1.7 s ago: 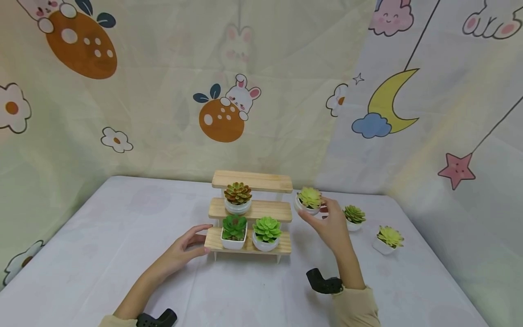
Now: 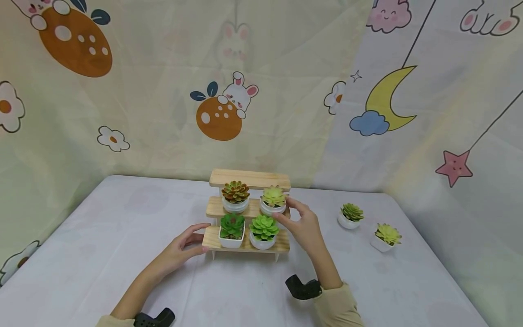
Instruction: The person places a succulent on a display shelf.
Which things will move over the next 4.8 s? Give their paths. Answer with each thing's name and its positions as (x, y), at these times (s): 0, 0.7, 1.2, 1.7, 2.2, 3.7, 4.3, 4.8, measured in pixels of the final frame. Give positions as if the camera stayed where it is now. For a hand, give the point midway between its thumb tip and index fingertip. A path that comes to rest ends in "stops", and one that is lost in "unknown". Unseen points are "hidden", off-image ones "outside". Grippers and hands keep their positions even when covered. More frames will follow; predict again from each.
right hand: (282, 206) (277, 206) (277, 206) (297, 201) (335, 199) (356, 221) (353, 222) (352, 222)

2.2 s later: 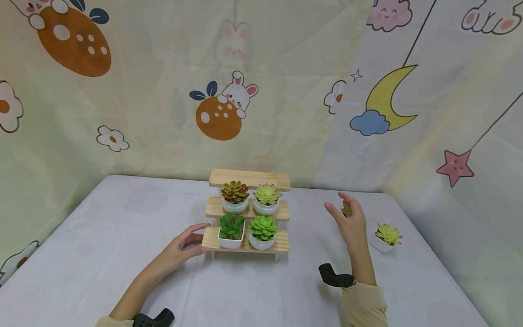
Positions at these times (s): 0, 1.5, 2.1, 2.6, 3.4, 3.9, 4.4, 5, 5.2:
olive green succulent in round white pot: (348, 213) (351, 215) (346, 215) (346, 215) (340, 212) (337, 199) (327, 191) (300, 188) (286, 182)
right hand: (335, 199) (356, 221) (353, 222) (352, 222) (347, 218) (340, 204) (328, 195) (300, 193) (287, 188)

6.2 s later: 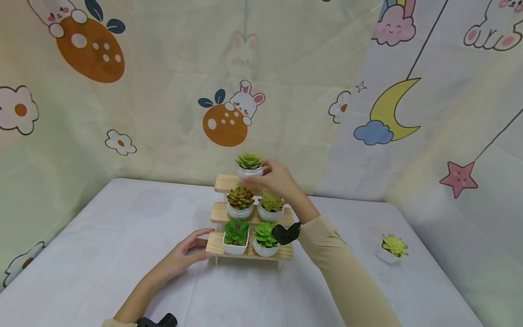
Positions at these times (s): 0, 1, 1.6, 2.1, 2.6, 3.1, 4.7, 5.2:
right hand: (253, 171) (244, 174) (256, 174) (298, 197) (338, 209) (373, 215) unknown

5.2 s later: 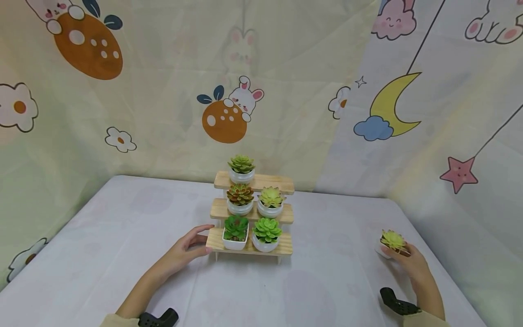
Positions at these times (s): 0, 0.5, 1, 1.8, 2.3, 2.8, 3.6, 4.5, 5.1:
yellow-green succulent in square white pot: hidden hidden (384, 236) (371, 223) (362, 217) (353, 213) (324, 207) (296, 184) (286, 175)

